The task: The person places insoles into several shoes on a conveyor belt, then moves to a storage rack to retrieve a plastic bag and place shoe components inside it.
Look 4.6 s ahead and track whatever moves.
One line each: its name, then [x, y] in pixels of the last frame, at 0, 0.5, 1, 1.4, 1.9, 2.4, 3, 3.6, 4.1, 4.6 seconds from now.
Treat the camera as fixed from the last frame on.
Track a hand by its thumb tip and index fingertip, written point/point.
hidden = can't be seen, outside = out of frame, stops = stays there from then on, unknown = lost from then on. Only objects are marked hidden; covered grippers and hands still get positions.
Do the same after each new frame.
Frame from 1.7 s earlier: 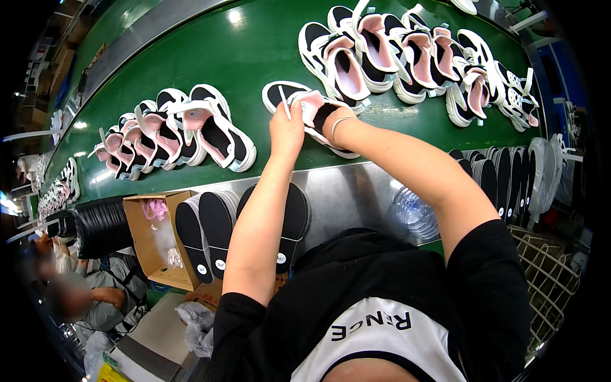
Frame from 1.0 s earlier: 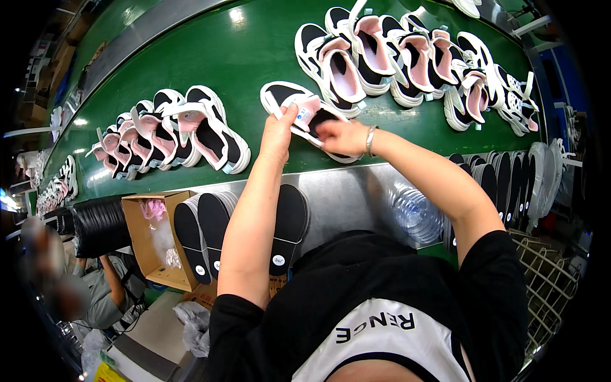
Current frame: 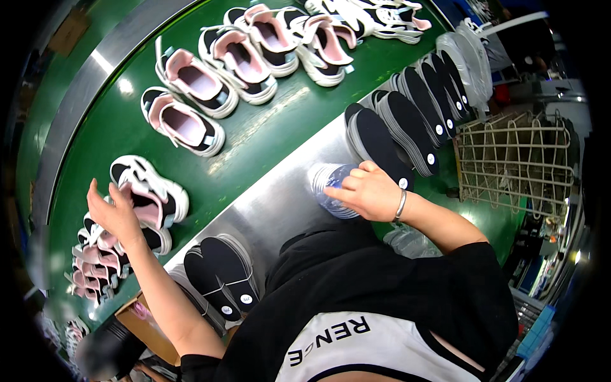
black and white sneaker with pink lining: [183, 121] [196, 133] [205, 143] [203, 146] [198, 145] [196, 145] [202, 146] [202, 144] [201, 144] [165, 160]
black insole: [380, 148] [378, 149] [294, 133] [232, 145] [217, 144] [210, 145] [211, 138] [214, 136] [217, 144] [168, 168]
left hand: [109, 183]/[99, 179] [221, 148]/[207, 151] [173, 132]/[170, 137] [229, 151]/[214, 163] [195, 143]/[173, 140] [186, 138]/[184, 138] [202, 154]/[187, 147] [203, 151]/[187, 145] [198, 154]/[184, 146] [208, 114]/[187, 96]
right hand: [351, 199]/[340, 194] [379, 172]/[389, 150] [321, 147]/[322, 139] [260, 147]/[256, 143] [246, 145]/[244, 144] [230, 164]/[223, 147] [216, 161]/[223, 154] [225, 164]/[220, 146] [254, 162]/[247, 158] [414, 103]/[414, 92]

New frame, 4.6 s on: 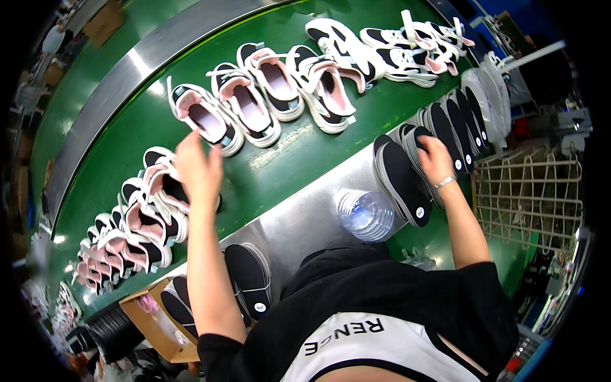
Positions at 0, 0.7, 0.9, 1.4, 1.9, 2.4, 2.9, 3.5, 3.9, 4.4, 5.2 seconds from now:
black and white sneaker with pink lining: [207, 119] [231, 158] [244, 162] [245, 167] [247, 165] [247, 163] [248, 163] [251, 164] [218, 167] [198, 170] [198, 170]
black and white sneaker with pink lining: [344, 52] [344, 52] [344, 52] [344, 52] [344, 52] [344, 52] [344, 52] [344, 52] [344, 52] [344, 52] [360, 71]
black insole: [427, 158] [382, 158] [320, 171] [275, 167] [261, 160] [258, 157] [264, 162] [274, 168] hidden hidden hidden
left hand: [215, 149]/[196, 131] [227, 148]/[197, 143] [225, 151]/[218, 151] [227, 159]/[223, 160] [230, 160]/[226, 159] [229, 159]/[225, 159] [228, 158]/[226, 161] [236, 151]/[243, 153] [201, 131]/[189, 120] [260, 107]/[233, 100] [291, 119]/[275, 107]
right hand: [421, 151]/[422, 139] [386, 154]/[386, 160] [304, 171]/[315, 174] [302, 173]/[301, 161] [274, 174]/[273, 171] [272, 174]/[270, 168] [297, 182]/[291, 178] [254, 156]/[258, 163] [403, 187]/[401, 187] [391, 114]/[389, 97] [340, 96]/[344, 90]

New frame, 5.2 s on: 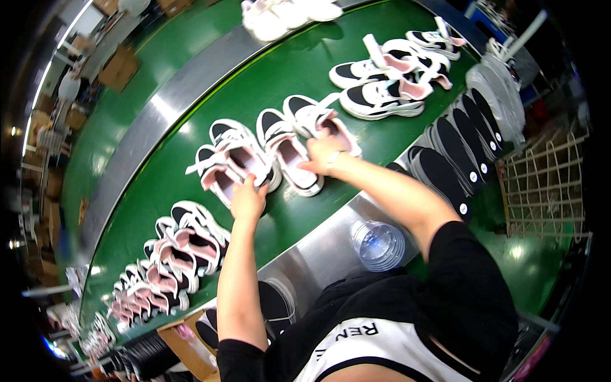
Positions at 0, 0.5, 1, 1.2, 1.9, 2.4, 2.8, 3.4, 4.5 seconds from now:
black and white sneaker with pink lining: [220, 179] [253, 183] [273, 162] [281, 156] [287, 173] [281, 178] stops
black and white sneaker with pink lining: [245, 155] [271, 155] [301, 130] stops
black and white sneaker with pink lining: [289, 153] [335, 128] [326, 110] stops
black and white sneaker with pink lining: [323, 126] [343, 101] [345, 89] stops
black insole: hidden hidden [408, 195] [413, 198] [359, 174] [295, 174] [296, 174] [295, 168] [307, 184]
left hand: [266, 189]/[251, 179] [307, 181]/[296, 175] [292, 183]/[276, 180] [299, 178]/[278, 180] [275, 153]/[276, 150] [267, 161]/[272, 165] [286, 177]/[269, 165] [289, 180]/[273, 167] [274, 166]/[282, 169]
right hand: [306, 159]/[313, 149] [362, 111]/[358, 104] [384, 141]/[383, 131] [413, 202]/[417, 187] [388, 181]/[387, 177] [314, 186]/[311, 176] [318, 180]/[319, 177] [308, 188]/[304, 178] [289, 169]/[289, 171]

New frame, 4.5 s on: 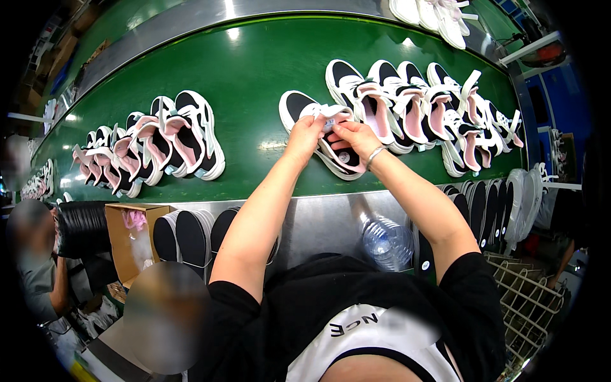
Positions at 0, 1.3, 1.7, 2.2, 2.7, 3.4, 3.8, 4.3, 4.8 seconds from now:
black and white sneaker with pink lining: [323, 134] [267, 127] stops
black and white sneaker with pink lining: [367, 105] [355, 120] [350, 122] [352, 129] [354, 132] [353, 132] [347, 134] stops
black insole: [339, 153] [268, 136] stops
black insole: hidden [457, 220] [460, 220] [468, 221] [381, 145] [370, 140] [359, 137] [359, 135] [362, 141]
left hand: [322, 116]/[326, 123] [345, 105]/[334, 90] [355, 103]/[340, 101] [345, 105]/[332, 98] [358, 118]/[350, 118] [353, 117]/[345, 116] [349, 120]/[344, 119] stops
right hand: [335, 128]/[331, 131] [449, 238]/[466, 225] [452, 235]/[471, 222] [460, 233]/[477, 223] [383, 155]/[388, 157] [389, 162]/[388, 157] [369, 154]/[368, 153] [364, 150]/[358, 143] [386, 173]/[383, 168]

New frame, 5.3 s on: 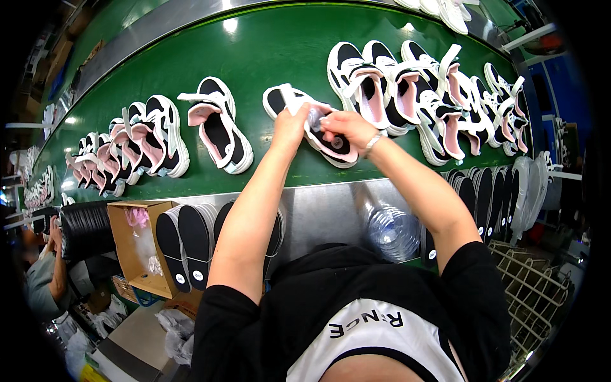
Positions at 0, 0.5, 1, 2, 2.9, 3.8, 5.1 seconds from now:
black and white sneaker with pink lining: [311, 125] [279, 112] stops
black and white sneaker with pink lining: [361, 89] [361, 89] [356, 100] [350, 121] [350, 127] [353, 127] [311, 103]
black and white sneaker with pink lining: [394, 85] [394, 85] [394, 85] [394, 85] [394, 85] [394, 85] [379, 85]
black insole: [332, 140] [285, 126] [277, 115] stops
black insole: hidden [439, 204] [441, 216] [365, 127] [365, 129] [367, 139] [317, 111]
left hand: [306, 105]/[314, 108] [268, 95]/[270, 85] [377, 146]/[371, 135] [354, 107]/[346, 110] [353, 135]/[343, 114] [352, 133]/[342, 111] [401, 133]/[397, 120]
right hand: [328, 121]/[327, 130] [420, 247]/[415, 244] [436, 226]/[446, 220] [374, 150]/[375, 147] [362, 149]/[362, 151] [383, 174]/[376, 170] [479, 217]/[490, 210]

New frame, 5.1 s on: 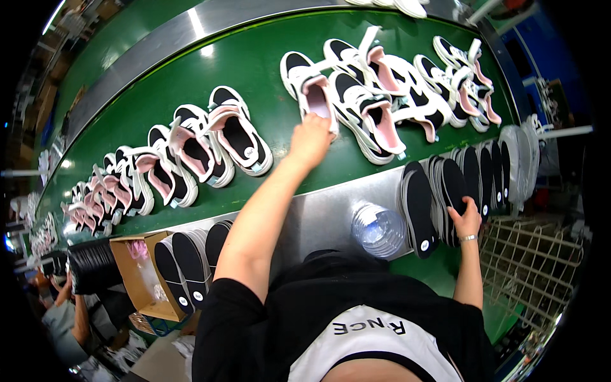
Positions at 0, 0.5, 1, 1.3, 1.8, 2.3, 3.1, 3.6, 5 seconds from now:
black and white sneaker with pink lining: [310, 95] [320, 127] [320, 132] [318, 134] [327, 132] [319, 134] [321, 140] [321, 141] [283, 131]
black and white sneaker with pink lining: [368, 117] [368, 117] [368, 117] [368, 117] [368, 117] [368, 117] [368, 117] [368, 117] [350, 109]
black insole: [454, 191] [392, 172] [340, 143] [341, 142] [345, 130] [334, 139] [341, 154] [334, 152] [280, 143]
left hand: [335, 139]/[329, 126] [327, 119]/[311, 105] [316, 120]/[311, 123] [319, 124]/[308, 121] [324, 122]/[314, 120] [313, 121]/[307, 125] [319, 121]/[324, 127] [307, 131]/[311, 130] [361, 132]/[331, 113]
right hand: [453, 210]/[465, 200] [385, 166]/[387, 175] [353, 162]/[354, 150] [355, 159]/[360, 156] [342, 150]/[339, 145] [350, 164]/[351, 163] [331, 133]/[331, 142] [428, 222]/[427, 222] [401, 113]/[398, 103]

